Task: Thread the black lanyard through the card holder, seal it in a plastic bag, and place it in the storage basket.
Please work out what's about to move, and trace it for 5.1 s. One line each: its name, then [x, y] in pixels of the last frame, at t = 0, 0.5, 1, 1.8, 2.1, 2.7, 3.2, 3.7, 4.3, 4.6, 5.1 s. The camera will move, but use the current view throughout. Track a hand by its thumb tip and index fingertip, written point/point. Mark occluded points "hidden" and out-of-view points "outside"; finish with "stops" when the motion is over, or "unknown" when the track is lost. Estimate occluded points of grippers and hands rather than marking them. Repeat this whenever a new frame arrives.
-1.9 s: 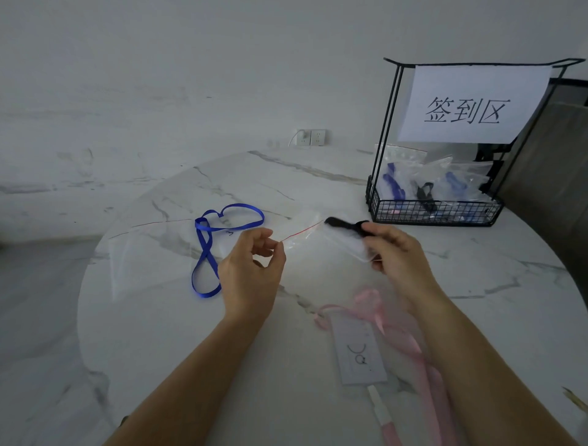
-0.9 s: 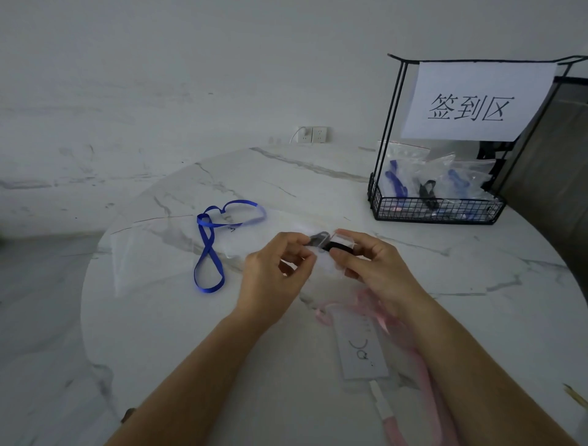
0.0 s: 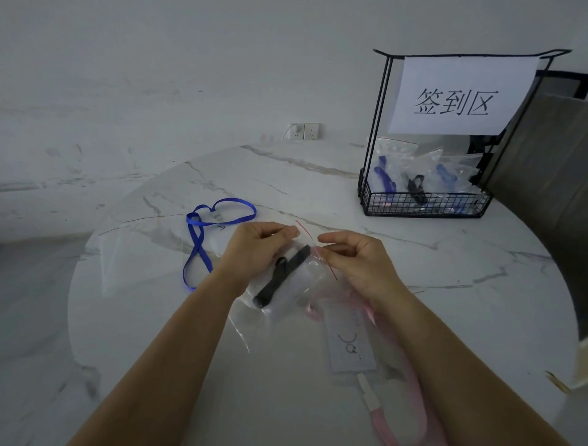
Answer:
card holder with black lanyard: [286, 279] [291, 271] [298, 301] [306, 309] [298, 306] [304, 317] [306, 331] [307, 333] [304, 327] [304, 327] [301, 323]
clear zip bag with red seal: [280, 290] [288, 264] [305, 284] [306, 288] [304, 283] [304, 294] [304, 308] [306, 310] [305, 304] stops
left hand: [294, 227]/[301, 231] [268, 210]/[278, 214] [272, 228]/[283, 227] [285, 230]/[292, 229] [282, 227]/[288, 227] [289, 227]/[295, 230] [306, 242]/[311, 243] [303, 241]/[309, 244] [298, 240]/[299, 234] [306, 245]/[303, 233] [296, 242]/[292, 234]
right hand: [314, 248]/[317, 238] [319, 231]/[317, 220] [318, 244]/[315, 247] [328, 227]/[326, 233] [338, 223]/[327, 228] [317, 245]/[316, 242] [314, 252]/[313, 249] [317, 251]/[317, 250] stops

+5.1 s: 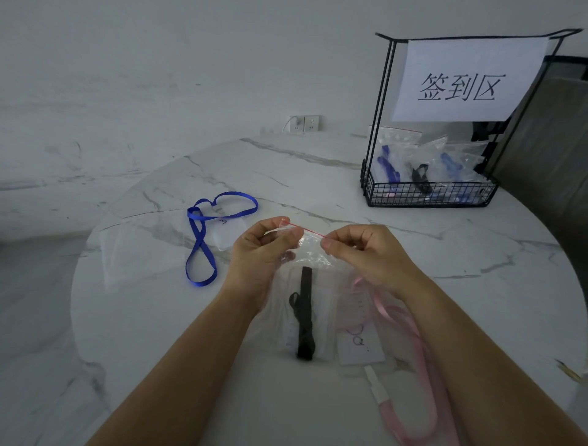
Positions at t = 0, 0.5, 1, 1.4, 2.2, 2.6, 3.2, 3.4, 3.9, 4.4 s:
card holder with black lanyard: [306, 314] [305, 310] [304, 307] [304, 306] [304, 299] [304, 273] [416, 201] [443, 195] [436, 153] [418, 167]
clear zip bag with red seal: [306, 292] [307, 289] [306, 288] [307, 287] [309, 280] [309, 253] [416, 187] [451, 185] [437, 149] [421, 163]
left hand: [299, 233]/[295, 224] [296, 229]/[291, 224] [296, 230]/[293, 225] [293, 228]/[288, 222] [274, 218]/[285, 220] [266, 192]/[282, 195] [351, 207]/[349, 179] [385, 200]/[385, 172] [374, 209]/[371, 184] [363, 200]/[356, 185]
right hand: [322, 242]/[321, 243] [330, 242]/[329, 242] [327, 242]/[326, 243] [335, 242]/[333, 241] [343, 234]/[342, 237] [325, 254]/[326, 257] [432, 191]/[424, 191] [461, 191]/[455, 186] [453, 143]/[461, 133] [427, 159]/[438, 156]

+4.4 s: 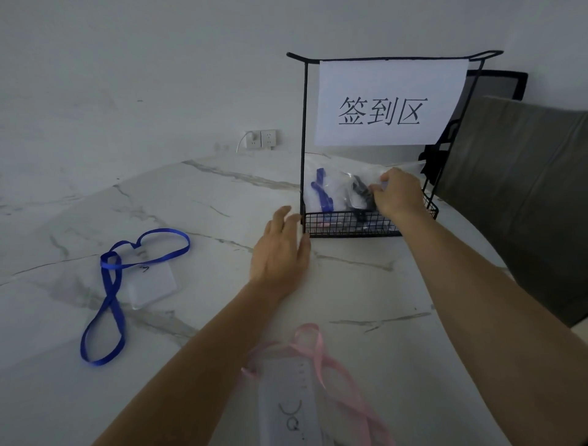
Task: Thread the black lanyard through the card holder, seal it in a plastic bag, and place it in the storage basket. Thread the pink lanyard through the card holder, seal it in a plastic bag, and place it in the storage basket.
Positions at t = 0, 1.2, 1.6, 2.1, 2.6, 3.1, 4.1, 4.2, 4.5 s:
card holder with pink lanyard: [288, 409] [278, 328] [264, 326] [225, 321] [249, 319] [246, 297] [220, 294] [240, 319] [261, 343]
left hand: [306, 234]/[299, 217] [238, 273]/[238, 277] [262, 314]/[243, 307] [211, 293]/[213, 258] [235, 306]/[238, 293] [227, 298]/[248, 282] [220, 278]/[217, 263] [241, 292]/[248, 277] [255, 316]/[274, 294]
right hand: [374, 183]/[385, 178] [312, 260]/[317, 268] [333, 269]/[342, 254] [227, 382]/[246, 341] [292, 282]/[295, 289] [286, 276]/[275, 280] [286, 286]/[287, 326] [310, 269]/[298, 299] [322, 263]/[311, 277]

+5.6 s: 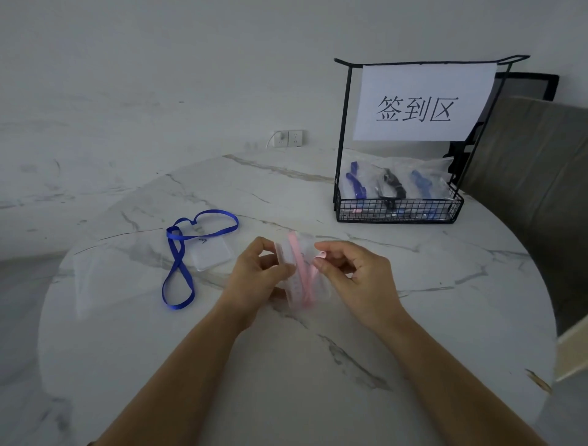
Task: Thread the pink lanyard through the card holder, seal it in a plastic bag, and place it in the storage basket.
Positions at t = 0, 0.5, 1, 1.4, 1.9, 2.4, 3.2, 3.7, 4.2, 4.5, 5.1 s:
card holder with pink lanyard: [301, 269] [308, 282] [302, 283] [307, 283] [310, 283] [320, 282] [308, 285] [320, 272] [333, 271] [335, 266] [316, 275]
clear zip bag with red seal: [119, 269] [119, 269] [119, 269] [119, 269] [119, 269] [119, 269] [118, 273] [201, 271] [249, 269] [249, 268] [253, 265]
left hand: [292, 267]/[285, 260] [294, 253]/[304, 264] [289, 254]/[296, 268] [295, 256]/[303, 262] [291, 259]/[299, 264] [296, 250]/[305, 266] [146, 262]/[149, 260] [225, 242]/[235, 241] [225, 272]/[246, 285] [287, 262]/[273, 261] [246, 258]/[248, 253]
right hand: [317, 261]/[316, 244] [315, 264]/[313, 254] [306, 281]/[301, 260] [313, 269]/[312, 291] [318, 257]/[315, 257] [321, 247]/[332, 228] [304, 253]/[311, 252] [328, 243]/[339, 239] [344, 243]/[354, 236] [347, 242]/[361, 239] [319, 255]/[322, 243]

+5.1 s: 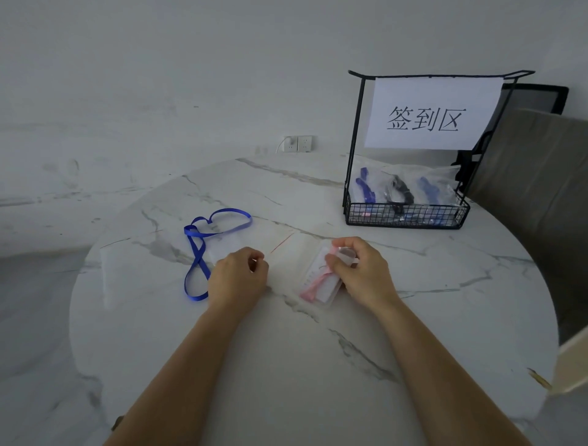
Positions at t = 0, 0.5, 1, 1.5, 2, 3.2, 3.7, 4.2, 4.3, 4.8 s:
card holder with pink lanyard: [324, 274] [316, 298] [313, 306] [310, 292] [318, 249] [296, 273] [304, 290] [294, 304] [289, 307] [313, 280]
clear zip bag with red seal: [268, 262] [267, 266] [271, 264] [263, 255] [269, 246] [282, 271] [287, 300] [285, 309] [283, 307] [304, 270]
left hand: [259, 257]/[261, 252] [271, 260]/[272, 262] [273, 252]/[277, 252] [258, 243]/[260, 246] [274, 251]/[276, 255] [263, 241]/[262, 225] [293, 256]/[285, 238] [291, 263]/[294, 263] [285, 255]/[290, 258] [274, 238]/[285, 235]
right hand: [328, 255]/[331, 244] [316, 277]/[311, 253] [309, 282]/[300, 253] [311, 275]/[320, 249] [324, 242]/[334, 229] [326, 256]/[331, 247] [323, 255]/[327, 242] [313, 257]/[314, 252] [317, 250]/[310, 252] [332, 232]/[325, 233]

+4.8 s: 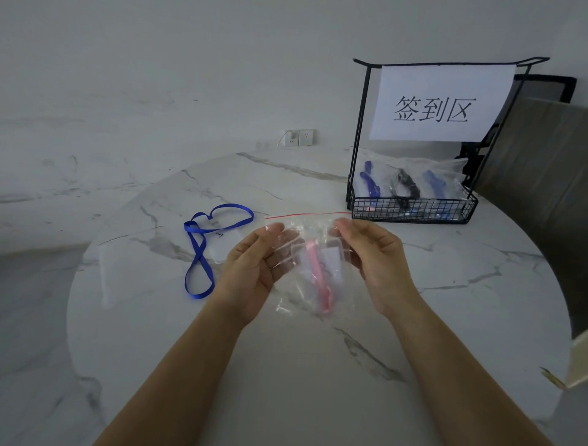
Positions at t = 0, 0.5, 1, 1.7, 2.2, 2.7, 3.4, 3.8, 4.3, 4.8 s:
card holder with pink lanyard: [319, 276] [337, 291] [323, 299] [330, 305] [335, 327] [338, 334] [336, 334] [329, 327] [323, 322] [317, 316]
clear zip bag with red seal: [312, 266] [325, 279] [318, 284] [323, 292] [327, 311] [328, 318] [325, 316] [319, 308] [314, 305] [307, 299]
left hand: [278, 232]/[290, 228] [282, 237]/[291, 234] [281, 233]/[289, 233] [288, 237]/[297, 237] [309, 251]/[311, 252] [315, 258]/[316, 257] [308, 253]/[309, 255] [299, 245]/[302, 250] [298, 247]/[297, 246] [293, 244]/[289, 236]
right hand: [339, 225]/[332, 226] [329, 239]/[324, 246] [329, 235]/[327, 237] [335, 234]/[328, 226] [325, 247]/[321, 237] [322, 261]/[320, 264] [326, 265]/[325, 268] [329, 261]/[328, 262] [328, 260]/[326, 264] [333, 254]/[332, 256]

